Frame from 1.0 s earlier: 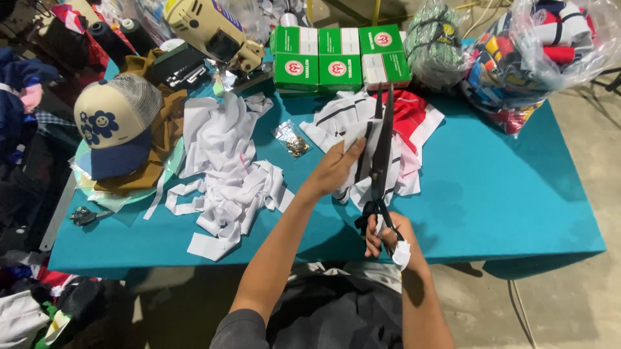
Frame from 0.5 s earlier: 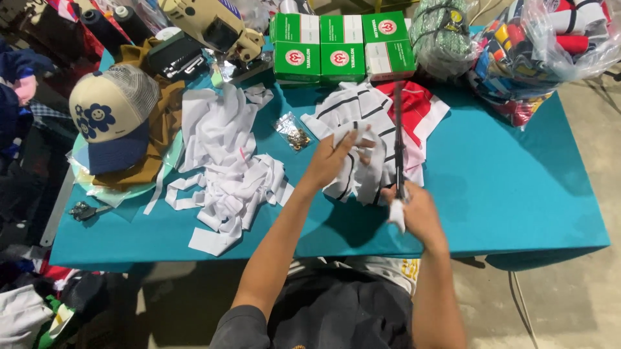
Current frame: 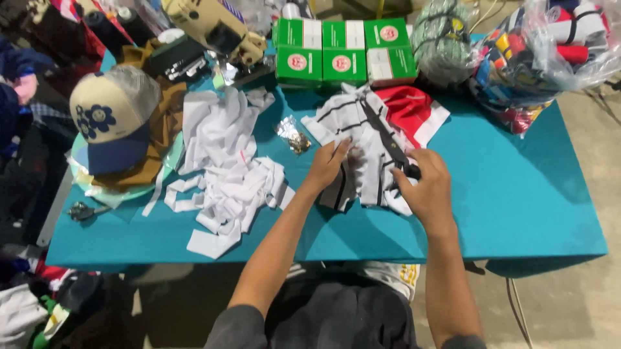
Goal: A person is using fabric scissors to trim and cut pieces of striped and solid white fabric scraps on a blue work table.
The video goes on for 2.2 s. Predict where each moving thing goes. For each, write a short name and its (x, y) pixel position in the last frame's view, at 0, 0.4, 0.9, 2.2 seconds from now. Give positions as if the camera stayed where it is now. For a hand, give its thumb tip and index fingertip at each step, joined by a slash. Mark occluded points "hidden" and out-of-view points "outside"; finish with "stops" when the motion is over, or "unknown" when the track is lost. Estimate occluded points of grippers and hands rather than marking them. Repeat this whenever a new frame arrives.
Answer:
large black fabric scissors: (391, 145) (372, 114) stops
white fabric strip with black stripe: (343, 163) (358, 138) (362, 135) (402, 138)
left hand: (343, 146)/(350, 154) (360, 141)/(356, 120) (355, 138)/(356, 122) (315, 132)/(306, 106)
right hand: (390, 170)/(405, 153) (365, 135)/(365, 134) (369, 129)/(369, 129) (521, 152)/(522, 156)

